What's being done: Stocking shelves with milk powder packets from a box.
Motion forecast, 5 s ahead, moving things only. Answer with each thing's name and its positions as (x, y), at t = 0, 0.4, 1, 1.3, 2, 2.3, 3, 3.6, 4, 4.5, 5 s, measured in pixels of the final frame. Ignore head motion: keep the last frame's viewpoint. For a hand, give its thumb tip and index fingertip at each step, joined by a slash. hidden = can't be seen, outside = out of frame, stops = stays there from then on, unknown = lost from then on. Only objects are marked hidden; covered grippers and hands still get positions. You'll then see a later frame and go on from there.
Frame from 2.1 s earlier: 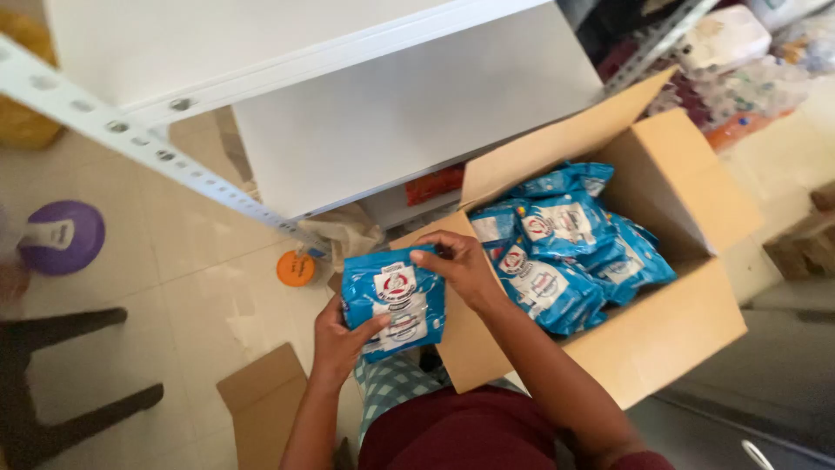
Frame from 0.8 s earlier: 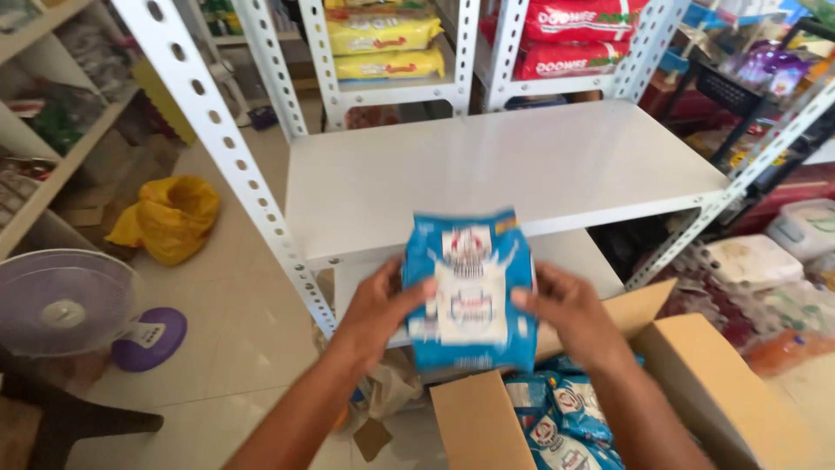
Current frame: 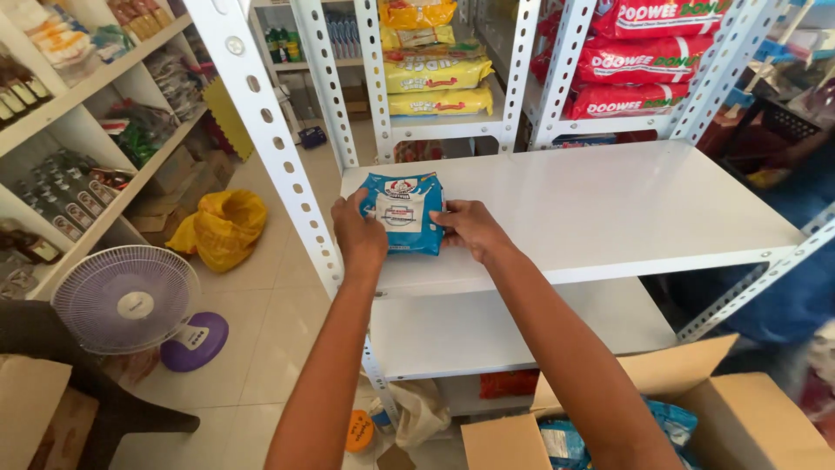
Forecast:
blue milk powder packet: (402, 213) (395, 209) (394, 220) (396, 219) (393, 197) (390, 191) (393, 204) (394, 201) (392, 183) (394, 180) (402, 179)
left hand: (366, 220)/(364, 192) (365, 216)/(361, 196) (422, 277)/(391, 246) (429, 278)/(395, 244) (421, 229)/(389, 206) (417, 225)/(390, 198) (421, 249)/(394, 217) (424, 242)/(400, 207) (406, 219)/(403, 187) (405, 215)/(402, 184) (417, 213)/(416, 183)
right hand: (430, 213)/(428, 213) (424, 208)/(425, 208) (432, 226)/(440, 220) (433, 223)/(438, 220) (424, 199)/(429, 198) (421, 193)/(426, 190) (428, 210)/(430, 205) (429, 203)/(433, 196) (425, 207)/(425, 188) (426, 203)/(423, 187) (431, 200)/(434, 189)

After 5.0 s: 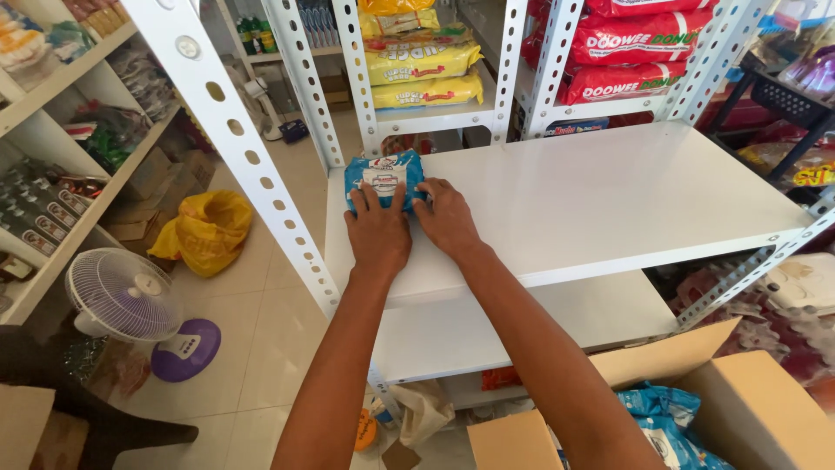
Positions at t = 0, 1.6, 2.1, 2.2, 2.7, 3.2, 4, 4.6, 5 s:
blue milk powder packet: hidden (654, 467) (654, 467) (654, 467) (651, 468) outside outside outside outside
right hand: (418, 200)/(420, 187) (633, 336)/(625, 313) outside (679, 469)/outside outside/(700, 469) outside outside outside outside

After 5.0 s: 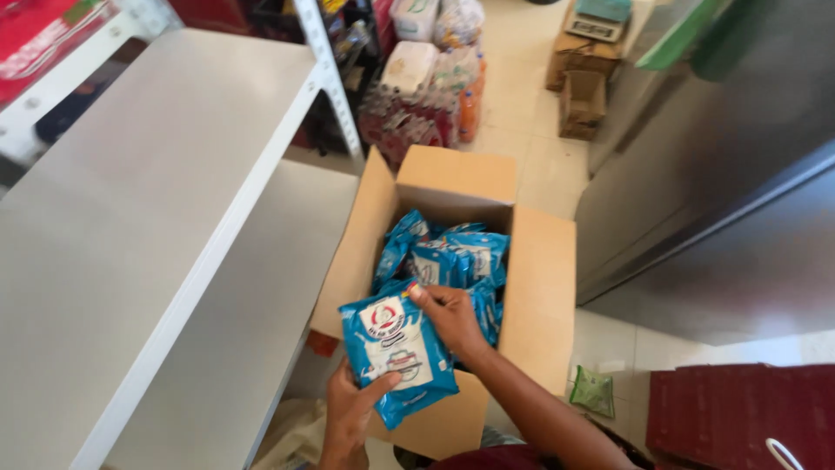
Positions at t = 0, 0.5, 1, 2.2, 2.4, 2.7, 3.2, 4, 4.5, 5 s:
blue milk powder packet: (398, 350) (373, 365) (357, 375) (247, 402) (220, 380) outside outside outside outside outside
left hand: (397, 375)/(381, 347) (356, 376)/(349, 349) (330, 370)/(323, 359) (136, 416)/(146, 394) (209, 429)/(115, 405) outside outside outside outside unknown
right hand: (414, 294)/(409, 306) (391, 292)/(387, 294) (381, 304)/(376, 310) (283, 395)/(267, 353) (255, 364)/(242, 324) (41, 304)/(45, 266) outside outside (21, 212)/outside (291, 248)/(276, 241)

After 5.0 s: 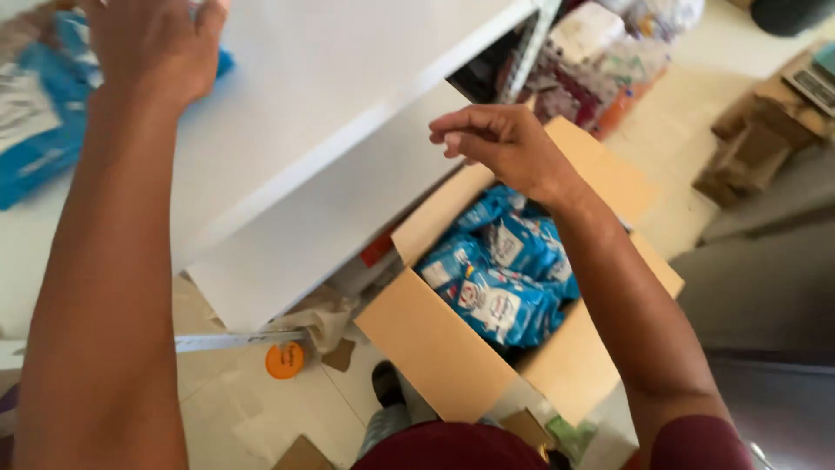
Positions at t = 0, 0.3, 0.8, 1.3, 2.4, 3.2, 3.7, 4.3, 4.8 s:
blue milk powder packet: (498, 307) (498, 307) (498, 307) (500, 301) (409, 301) (89, 368) (103, 316) (24, 282) outside
right hand: (449, 139)/(435, 126) (488, 254)/(485, 243) (495, 297)/(511, 271) (484, 308)/(515, 267) (439, 270)/(432, 250) (232, 232)/(231, 215) (233, 213)/(240, 182) (179, 201)/(192, 179) (77, 209)/(78, 157)

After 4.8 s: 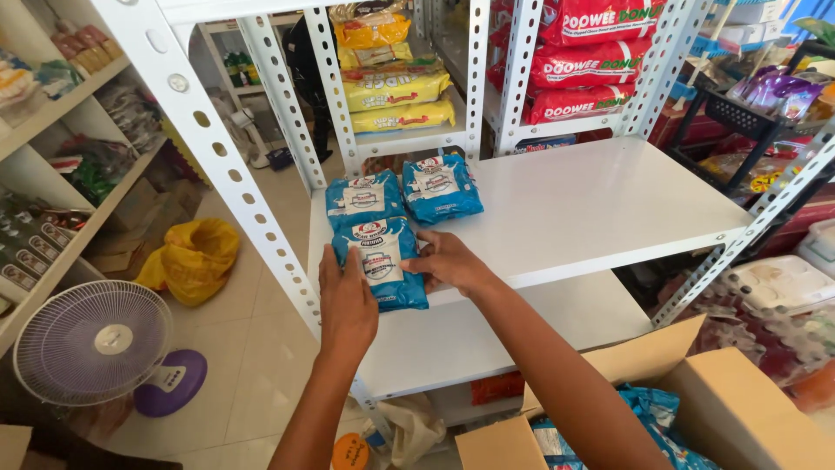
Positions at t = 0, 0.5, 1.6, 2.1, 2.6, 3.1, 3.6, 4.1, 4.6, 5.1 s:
blue milk powder packet: (380, 264) (381, 258) (355, 273) stops
left hand: (361, 277)/(350, 247) (381, 268)/(365, 237) (414, 203)/(401, 184) (423, 207)/(406, 186) (485, 236)/(465, 204) outside outside outside outside/(544, 434) (519, 460)/(513, 427)
right hand: (401, 265)/(405, 242) (398, 254)/(403, 235) (456, 193)/(472, 161) (448, 206)/(455, 176) (565, 255)/(560, 234) outside outside outside outside/(605, 449) (559, 422)/(553, 411)

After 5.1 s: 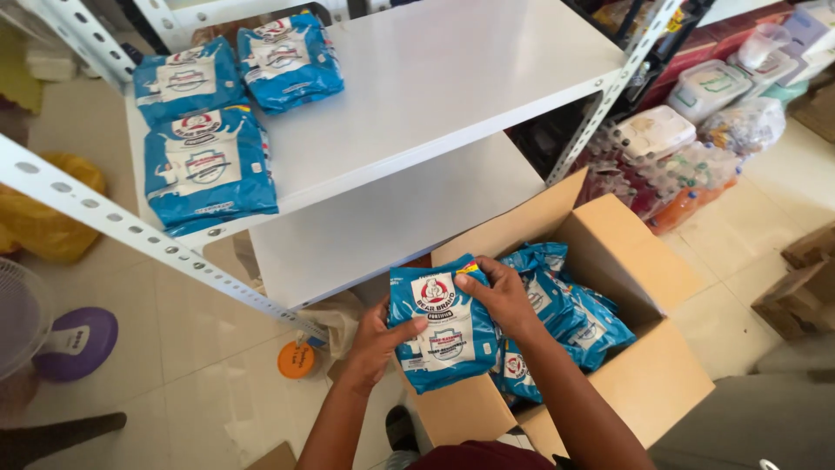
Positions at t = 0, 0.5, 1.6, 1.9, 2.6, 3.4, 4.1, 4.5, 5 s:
blue milk powder packet: (444, 324) (412, 305) (319, 131) (319, 143) (314, 137) (307, 137) stops
left hand: (423, 321)/(419, 295) (398, 326)/(391, 293) (248, 124)/(250, 109) (260, 137)/(246, 117) (251, 126)/(234, 114) (217, 89)/(191, 73) (242, 85)/(210, 76) (282, 86)/(265, 56) (348, 114)/(328, 80)
right hand: (457, 281)/(454, 273) (448, 285)/(446, 256) (361, 112)/(367, 73) (309, 142)/(300, 102) (303, 121)/(296, 93) (356, 54)/(355, 54) (308, 20)/(316, 32) (305, 106)/(331, 88) (444, 175)/(453, 129)

